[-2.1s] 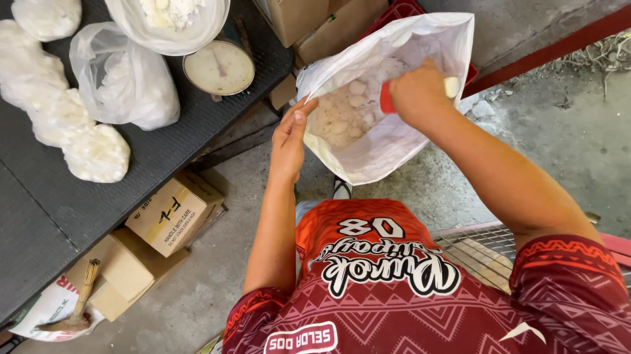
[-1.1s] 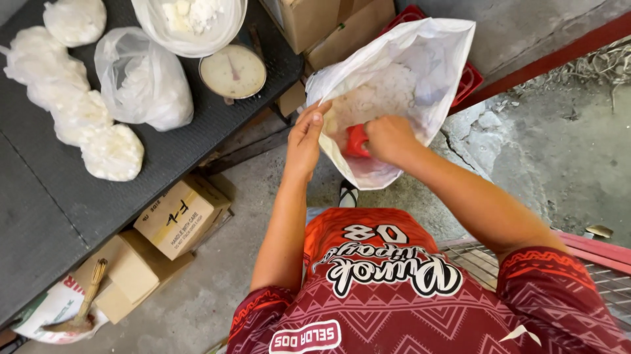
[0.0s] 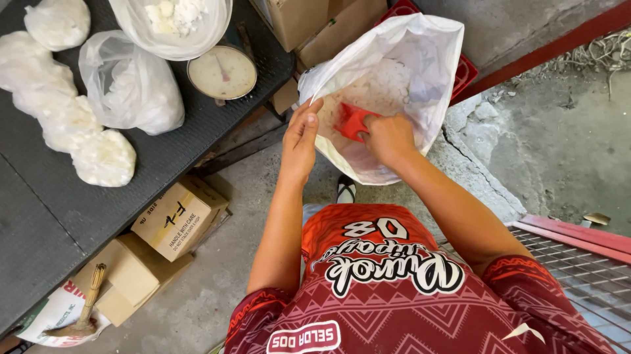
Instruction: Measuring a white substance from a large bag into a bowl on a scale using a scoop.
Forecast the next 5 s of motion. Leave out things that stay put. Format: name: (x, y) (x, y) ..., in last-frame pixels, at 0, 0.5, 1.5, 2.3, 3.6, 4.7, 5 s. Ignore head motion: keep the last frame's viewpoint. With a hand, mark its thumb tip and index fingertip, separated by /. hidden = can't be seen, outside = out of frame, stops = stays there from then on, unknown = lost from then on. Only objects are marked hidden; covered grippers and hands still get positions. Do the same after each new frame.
red plastic scoop: (356, 123) (345, 122) (382, 109) (321, 46) (341, 32) (439, 87) (452, 104)
left hand: (313, 114)/(322, 101) (314, 118)/(324, 106) (270, 87)/(266, 58) (248, 65)/(233, 33) (274, 79)/(254, 43) (356, 113)/(354, 83) (346, 112)/(354, 91)
right hand: (360, 135)/(371, 130) (353, 135)/(364, 131) (409, 125)/(418, 117) (337, 59)/(355, 43) (356, 55)/(369, 54) (452, 117)/(459, 124) (471, 130)/(477, 142)

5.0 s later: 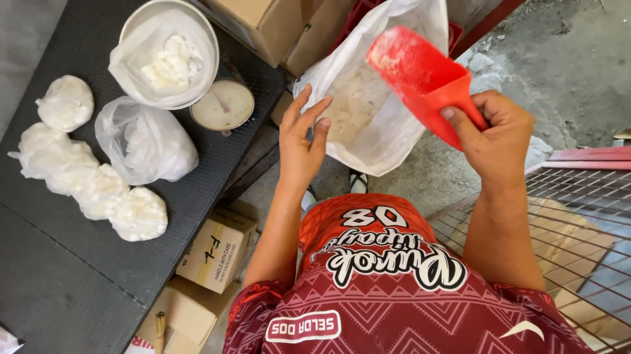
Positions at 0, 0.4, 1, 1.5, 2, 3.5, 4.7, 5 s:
red plastic scoop: (427, 85) (378, 91) (344, 101) (345, 99) (359, 95) (373, 124) (236, 43) (221, 40)
left hand: (326, 120)/(328, 99) (321, 131)/(317, 110) (314, 133)/(304, 106) (315, 133)/(306, 106) (319, 136)/(309, 107) (307, 133)/(299, 106) (198, 89)/(172, 66) (206, 84)/(177, 60)
right hand: (452, 106)/(462, 115) (384, 105)/(394, 96) (355, 109)/(358, 100) (355, 107)/(358, 98) (369, 106)/(374, 100) (398, 131)/(408, 117) (260, 45)/(268, 22) (238, 47)/(239, 27)

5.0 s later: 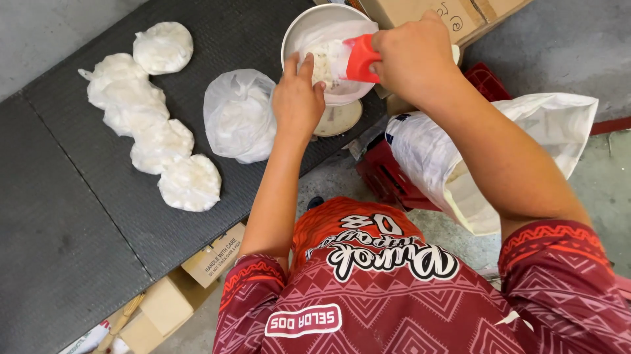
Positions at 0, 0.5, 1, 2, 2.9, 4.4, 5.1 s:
red plastic scoop: (362, 59) (365, 56) (366, 47) (472, 136) (423, 142) (455, 172) (450, 134)
left hand: (321, 86)/(310, 58) (316, 91)/(317, 51) (323, 86)/(314, 43) (415, 137)/(420, 107) (387, 159)/(400, 138) (388, 157)/(397, 140) (359, 127)/(366, 108)
right hand: (372, 70)/(382, 56) (390, 52)/(392, 57) (383, 59)/(392, 56) (493, 156)/(504, 159) (425, 153)/(427, 152) (474, 186)/(483, 177) (487, 149)/(493, 143)

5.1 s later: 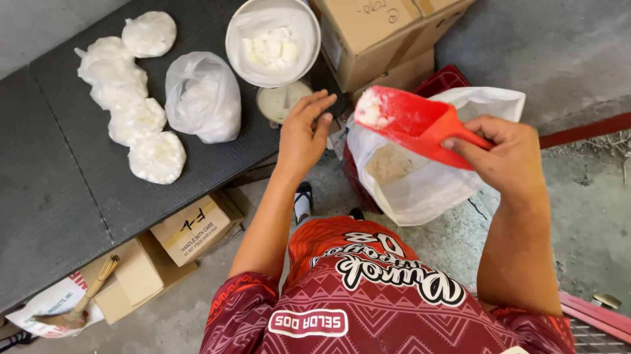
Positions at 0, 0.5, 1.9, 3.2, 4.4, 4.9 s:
red plastic scoop: (416, 126) (375, 68) (384, 72) (399, 147) (392, 154) (425, 166)
left hand: (327, 116)/(333, 97) (286, 92)/(282, 64) (331, 110)/(328, 83) (361, 159)/(367, 140) (360, 158)/(369, 144) (349, 140)/(357, 122)
right hand: (450, 142)/(457, 136) (401, 77)/(410, 71) (408, 89)/(417, 91) (405, 160)/(411, 149) (398, 166)/(404, 160) (447, 183)/(458, 176)

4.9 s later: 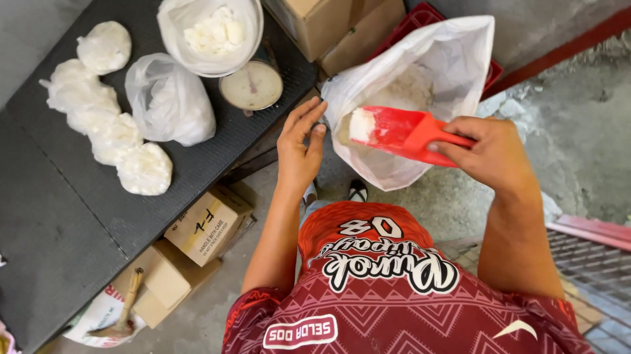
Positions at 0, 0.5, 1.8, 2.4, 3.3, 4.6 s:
red plastic scoop: (406, 135) (360, 99) (278, 39) (256, 27) (299, 42) (407, 127)
left hand: (320, 125)/(324, 104) (279, 113)/(279, 88) (222, 103)/(204, 74) (240, 105)/(217, 71) (236, 100)/(207, 66) (316, 123)/(313, 95)
right hand: (431, 148)/(442, 138) (397, 111)/(405, 104) (307, 41)/(312, 22) (279, 29)/(287, 33) (329, 48)/(335, 38) (444, 140)/(452, 140)

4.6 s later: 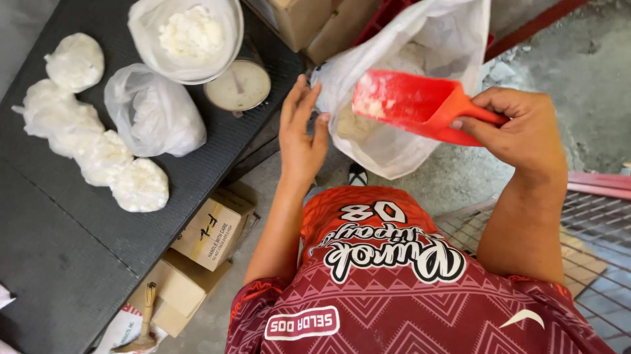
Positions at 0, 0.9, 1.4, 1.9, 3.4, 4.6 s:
red plastic scoop: (422, 107) (366, 112) (366, 103) (385, 96) (380, 128) (261, 43)
left hand: (326, 114)/(320, 85) (333, 132)/(327, 104) (331, 132)/(328, 106) (334, 134)/(335, 109) (329, 130)/(327, 107) (200, 97)/(172, 65)
right hand: (462, 118)/(471, 117) (378, 124)/(380, 113) (376, 116)/(379, 105) (393, 106)/(398, 100) (398, 138)/(402, 126) (298, 48)/(304, 37)

